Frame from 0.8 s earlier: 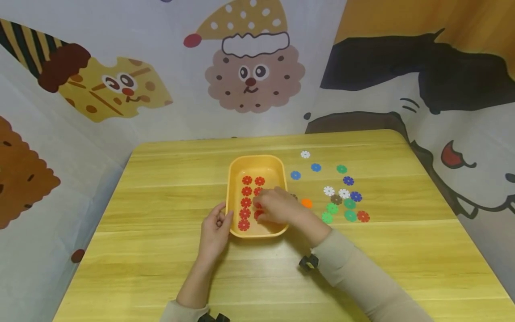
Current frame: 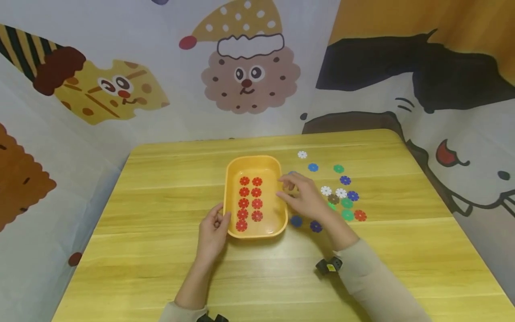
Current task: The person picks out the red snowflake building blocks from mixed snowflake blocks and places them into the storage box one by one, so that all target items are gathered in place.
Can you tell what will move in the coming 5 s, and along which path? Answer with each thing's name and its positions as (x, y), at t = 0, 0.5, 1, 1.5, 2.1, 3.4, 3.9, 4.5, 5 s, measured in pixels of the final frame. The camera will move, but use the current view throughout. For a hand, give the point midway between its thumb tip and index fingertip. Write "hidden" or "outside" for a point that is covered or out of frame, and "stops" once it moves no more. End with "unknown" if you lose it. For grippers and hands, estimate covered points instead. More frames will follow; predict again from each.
red snowflake block: (360, 216) (360, 216) (360, 216) (360, 216) (360, 216) (370, 206) (357, 199) (325, 196) (303, 198)
right hand: (279, 188) (292, 190) (310, 193) (327, 196) (347, 201) (366, 207) (354, 200) (322, 199) (300, 202)

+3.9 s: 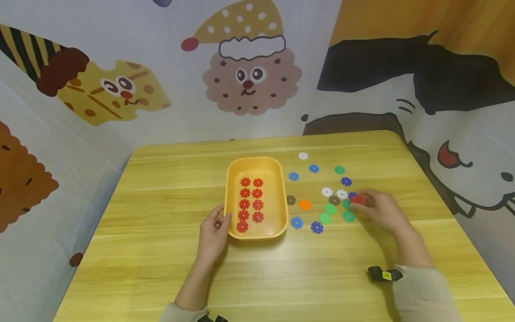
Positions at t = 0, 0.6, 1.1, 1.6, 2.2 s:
red snowflake block: (358, 200) (326, 197) (304, 199) (278, 202) (257, 216)
right hand: (355, 201) (323, 200) (300, 203) (275, 207) (256, 223)

